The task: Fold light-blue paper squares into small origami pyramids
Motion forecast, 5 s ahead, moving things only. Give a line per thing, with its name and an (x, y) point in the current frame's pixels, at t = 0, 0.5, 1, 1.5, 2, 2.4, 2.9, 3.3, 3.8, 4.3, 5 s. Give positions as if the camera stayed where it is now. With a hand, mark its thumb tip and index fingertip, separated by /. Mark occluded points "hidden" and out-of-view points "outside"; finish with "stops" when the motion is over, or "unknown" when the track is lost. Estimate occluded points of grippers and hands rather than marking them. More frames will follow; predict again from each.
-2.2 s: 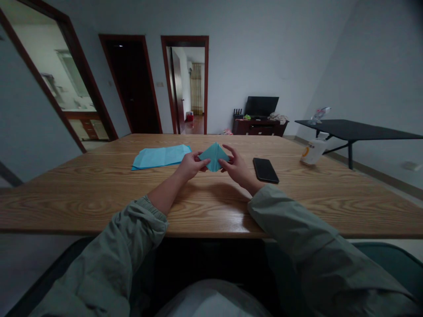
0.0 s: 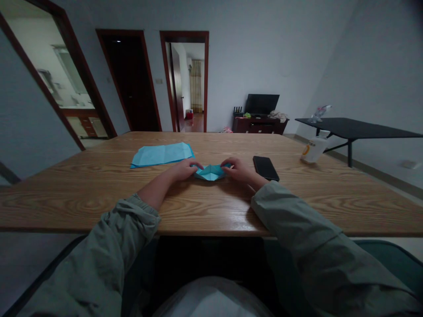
left hand: (195, 170)/(203, 170) (194, 170)/(202, 169) (201, 172)/(202, 171) (197, 173)/(195, 176) (203, 177)/(198, 175) (204, 177)/(201, 177) (200, 173)/(196, 175) (200, 172)/(199, 170) (208, 176)/(205, 165) (209, 177)/(206, 172) (210, 177)/(205, 173)
right hand: (223, 169)/(221, 168) (226, 171)/(221, 170) (221, 176)/(221, 176) (221, 170)/(228, 178) (221, 171)/(220, 172) (219, 180)/(217, 175) (220, 173)/(222, 175) (221, 174)/(221, 176) (220, 173)/(219, 175) (219, 179)/(215, 170) (217, 176)/(217, 176)

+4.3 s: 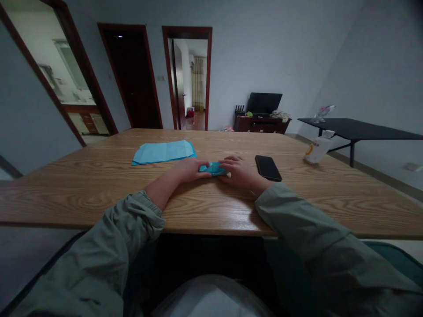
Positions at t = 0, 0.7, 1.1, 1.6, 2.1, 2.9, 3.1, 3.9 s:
left hand: (211, 176)/(208, 171) (212, 176)/(207, 172) (212, 176)/(207, 174) (209, 167)/(211, 162) (213, 175)/(213, 173) (209, 174)/(209, 174) stops
right hand: (221, 178)/(217, 169) (219, 175)/(219, 175) (220, 173)/(221, 175) (220, 177)/(221, 178) (219, 176)/(220, 177) (219, 178)/(218, 182) stops

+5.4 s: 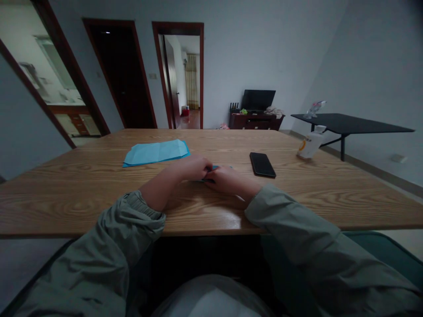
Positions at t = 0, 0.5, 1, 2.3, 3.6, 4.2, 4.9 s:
light-blue origami paper boat: (210, 173) (212, 180) (210, 181) (201, 172) (197, 163) (207, 171) (205, 172)
left hand: (206, 174)/(210, 176) (208, 181)/(212, 180) (206, 182)/(211, 181) (193, 174)/(191, 174) (195, 162)/(188, 163) (198, 159)/(197, 163) (203, 170)/(204, 169)
right hand: (207, 182)/(205, 181) (217, 171)/(219, 168) (222, 166)/(221, 165) (223, 164)/(217, 160) (214, 171)/(211, 158) (216, 188)/(211, 180) (214, 180)/(212, 182)

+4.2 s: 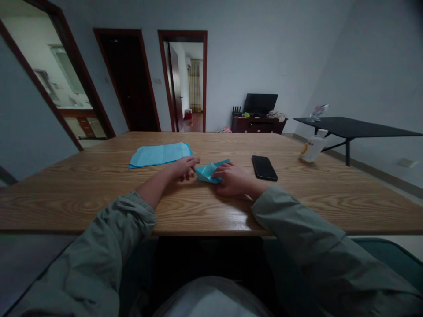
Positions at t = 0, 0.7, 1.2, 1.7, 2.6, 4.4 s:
light-blue origami paper boat: (210, 173) (208, 174) (208, 175) (211, 151) (216, 153) (206, 160)
left hand: (202, 162)/(200, 165) (206, 172)/(207, 171) (206, 177)/(210, 177) (212, 153)/(212, 151) (216, 152)/(217, 150) (199, 139)/(204, 147)
right hand: (218, 190)/(214, 182) (217, 182)/(215, 183) (216, 181)/(212, 182) (224, 152)/(227, 145) (217, 153)/(214, 154) (224, 153)/(219, 158)

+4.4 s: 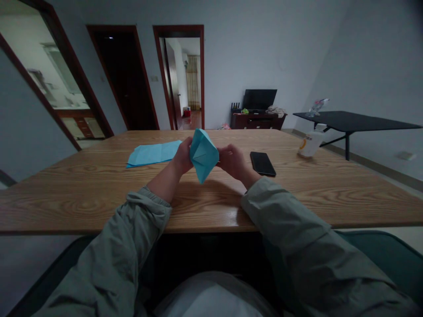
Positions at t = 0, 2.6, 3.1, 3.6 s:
right hand: (222, 149)/(216, 154) (210, 140)/(210, 148) (217, 136)/(213, 150) (216, 138)/(211, 156)

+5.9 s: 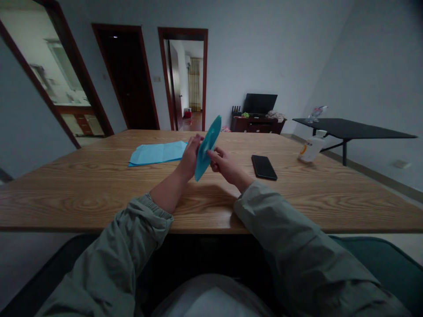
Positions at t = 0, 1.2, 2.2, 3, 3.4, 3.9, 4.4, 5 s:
light-blue origami paper boat: (207, 150) (212, 146) (210, 152) (216, 147) (215, 144) (212, 145) (216, 150) (208, 148)
left hand: (203, 135)/(206, 140) (205, 147)/(202, 143) (207, 141)/(212, 146) (212, 158)/(213, 149) (208, 150)/(208, 147) (207, 145)/(206, 144) (207, 154)/(203, 151) (202, 149)/(199, 147)
right hand: (209, 152)/(209, 154) (220, 147)/(220, 151) (217, 153)/(215, 155) (222, 147)/(218, 151) (223, 147)/(219, 150) (220, 145)/(216, 150) (224, 145)/(219, 153) (217, 170)/(218, 170)

